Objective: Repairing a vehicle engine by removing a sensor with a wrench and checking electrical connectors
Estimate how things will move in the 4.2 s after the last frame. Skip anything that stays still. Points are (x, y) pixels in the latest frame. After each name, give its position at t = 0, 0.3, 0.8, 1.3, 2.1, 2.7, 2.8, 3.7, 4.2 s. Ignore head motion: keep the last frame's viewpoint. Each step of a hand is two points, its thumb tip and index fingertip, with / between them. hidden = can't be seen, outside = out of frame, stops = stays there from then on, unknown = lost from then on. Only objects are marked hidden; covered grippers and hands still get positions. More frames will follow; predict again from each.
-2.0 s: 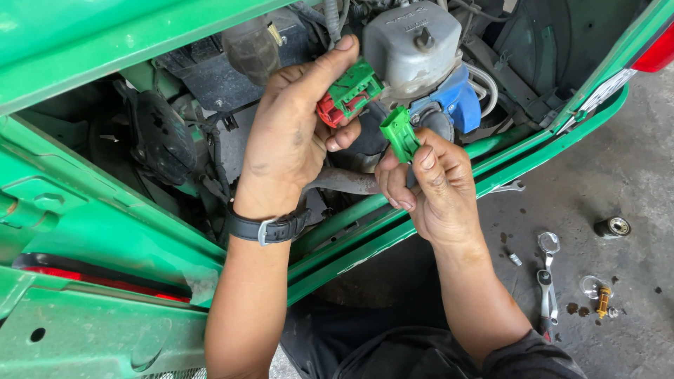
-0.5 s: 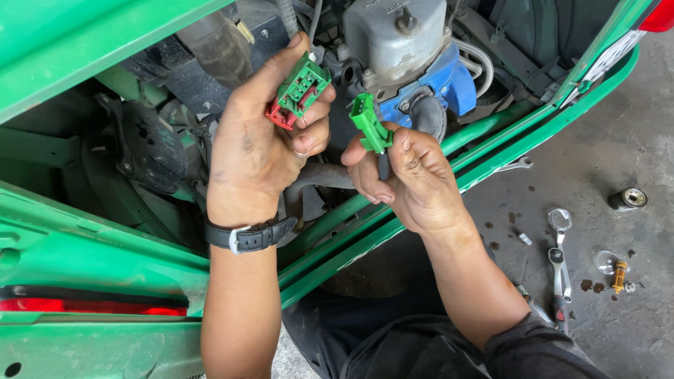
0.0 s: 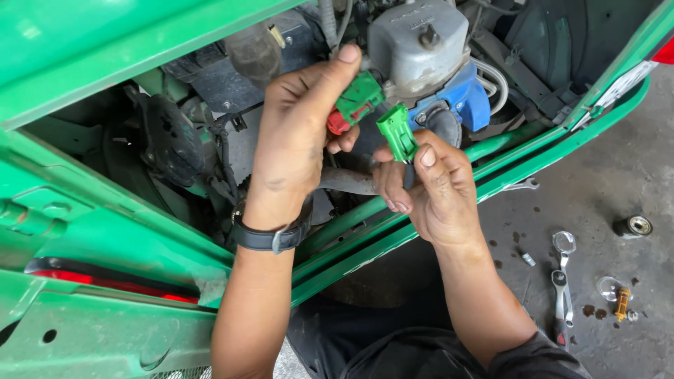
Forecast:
green connector with red locking tab: (356, 100) (354, 103) (352, 105) (357, 105) (358, 107) (343, 106) (332, 107) (315, 109) (310, 106)
green sensor plug with cable: (398, 133) (391, 137) (384, 141) (384, 142) (433, 117) (409, 137) (392, 153) (372, 177) (412, 121)
left hand: (345, 54)/(344, 87) (346, 59)/(338, 108) (349, 62)/(329, 121) (349, 62)/(367, 92) (350, 65)/(360, 100) (327, 64)/(346, 104) (316, 62)/(331, 113) (291, 69)/(311, 105) (291, 74)/(312, 68)
right hand: (421, 158)/(385, 169) (414, 162)/(390, 175) (405, 164)/(375, 161) (405, 164)/(374, 160) (431, 123)/(442, 158) (420, 138)/(405, 175) (416, 158)/(387, 185) (396, 205)/(351, 180) (438, 136)/(367, 132)

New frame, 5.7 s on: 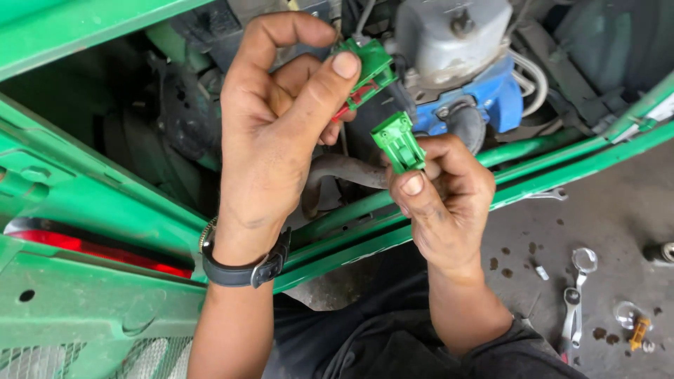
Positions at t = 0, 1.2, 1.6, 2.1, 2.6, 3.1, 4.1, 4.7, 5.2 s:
green connector with red locking tab: (365, 72) (331, 89) (333, 89) (333, 84) (334, 82) (326, 82) (326, 85) (322, 90) (326, 92)
green sensor plug with cable: (399, 143) (342, 124) (343, 123) (344, 115) (344, 115) (340, 115) (338, 116) (372, 118) (336, 128)
left hand: (347, 62)/(327, 46) (317, 90)/(320, 95) (321, 82)/(319, 100) (318, 75)/(317, 98) (316, 77)/(321, 96) (309, 75)/(311, 97) (308, 77)/(308, 100) (304, 79)/(304, 103) (307, 78)/(300, 109)
right hand: (409, 177)/(405, 164) (346, 147)/(344, 137) (348, 145)/(351, 149) (350, 137)/(354, 147) (352, 138)/(352, 144) (346, 137)/(347, 143) (345, 139)/(342, 141) (395, 131)/(322, 123) (330, 152)/(359, 154)

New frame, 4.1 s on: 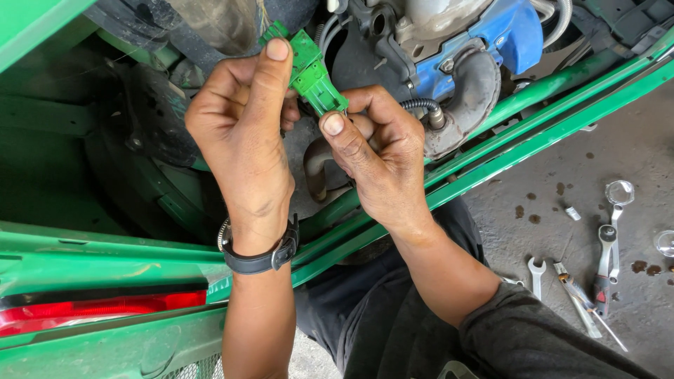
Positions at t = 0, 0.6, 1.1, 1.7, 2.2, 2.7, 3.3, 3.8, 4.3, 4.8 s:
green connector with red locking tab: (299, 55) (294, 64) (299, 65) (308, 65) (301, 70) (292, 67) (288, 64) (279, 61) (280, 62) (275, 79)
green sensor plug with cable: (321, 92) (362, 87) (322, 107) (321, 103) (314, 107) (303, 104) (303, 99) (299, 94) (299, 94) (293, 110)
left hand: (274, 50)/(282, 78) (269, 54)/(276, 84) (271, 53)/(273, 93) (285, 53)/(278, 88) (276, 59)/(267, 93) (271, 55)/(274, 67) (239, 61)/(268, 83) (220, 74)/(295, 44) (237, 73)/(272, 70) (231, 87)/(282, 49)
right hand: (334, 120)/(331, 120) (393, 100)/(304, 103) (319, 137)/(355, 132) (307, 130)/(349, 128) (317, 137)/(329, 116) (306, 128)/(323, 125) (307, 123)/(325, 123) (306, 114)/(326, 114) (300, 113)/(319, 106) (301, 135)/(316, 118)

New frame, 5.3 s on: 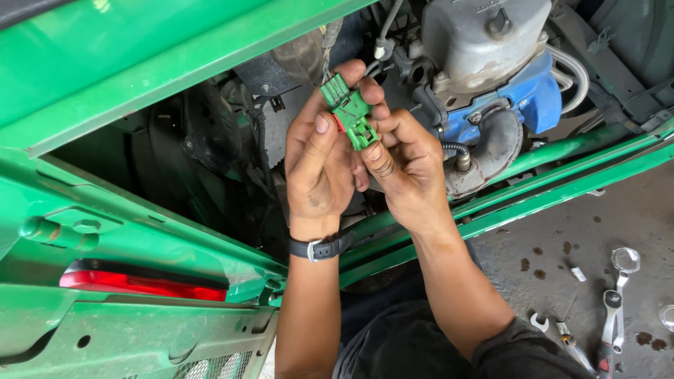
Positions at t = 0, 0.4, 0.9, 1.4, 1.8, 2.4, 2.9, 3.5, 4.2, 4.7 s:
green connector with red locking tab: (347, 104) (352, 87) (347, 110) (335, 101) (342, 94) (348, 86) stops
green sensor plug with cable: (361, 133) (372, 114) (371, 117) hidden hidden hidden hidden hidden hidden hidden
left hand: (324, 119)/(355, 68) (351, 100)/(353, 60) (360, 135)/(348, 68) (329, 123)/(313, 98) (395, 90)/(386, 63) (368, 192)/(341, 161) (366, 206)/(352, 196) (368, 204)/(355, 202) (368, 212)/(355, 218) (369, 213)/(356, 223)
right hand: (365, 149)/(367, 145) (375, 128)/(354, 124) (357, 149)/(356, 135) (392, 165)/(405, 135) (456, 167)/(470, 151) (454, 203)/(453, 196) (411, 224)/(405, 217) (419, 212)/(405, 211) (401, 229)/(396, 216) (394, 233)/(393, 218)

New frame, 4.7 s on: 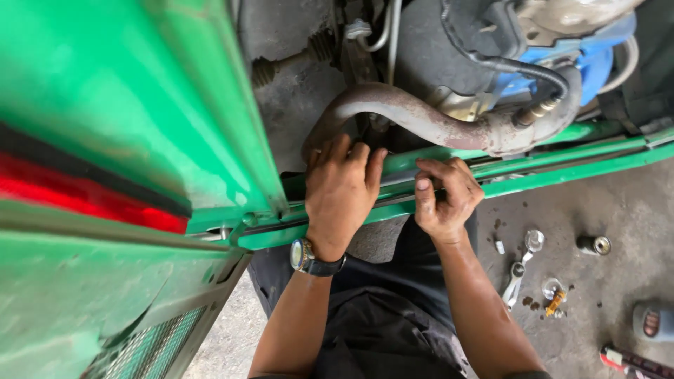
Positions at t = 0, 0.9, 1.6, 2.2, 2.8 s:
left hand: (385, 151)/(362, 160) (381, 148)/(367, 151) (359, 159)/(341, 135) (339, 164)/(313, 128) (376, 170)/(353, 131)
right hand: (420, 181)/(415, 163) (422, 249)/(470, 226) (466, 218)/(469, 200) (461, 214)/(462, 199) (454, 214)/(451, 204)

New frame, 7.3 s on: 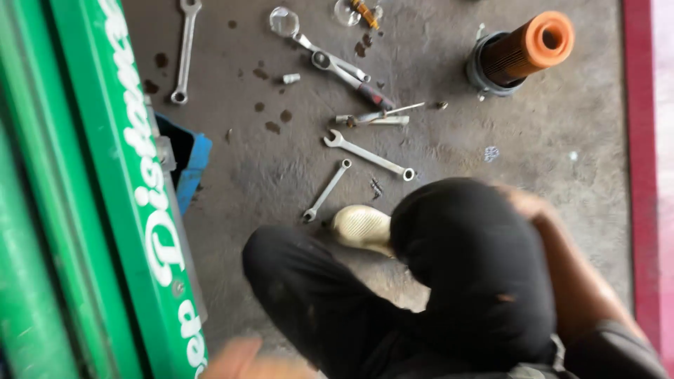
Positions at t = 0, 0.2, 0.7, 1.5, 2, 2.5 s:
orange cylindrical oil strainer: (363, 13) (363, 13) (363, 13) (368, 62) (324, 109) (272, 173)
small metal drain plug: (377, 12) (377, 12) hidden hidden hidden (291, 164)
left hand: (254, 362)/(253, 342) (341, 195)/(335, 186) (369, 43)/(366, 43) (370, 60)/(367, 56) (334, 110)/(318, 99) (289, 170)/(273, 167)
right hand: (493, 211)/(478, 183) (497, 116)/(483, 123) (363, 32)/(374, 11) (373, 62)/(371, 63) (331, 113)/(327, 106) (362, 138)/(347, 116)

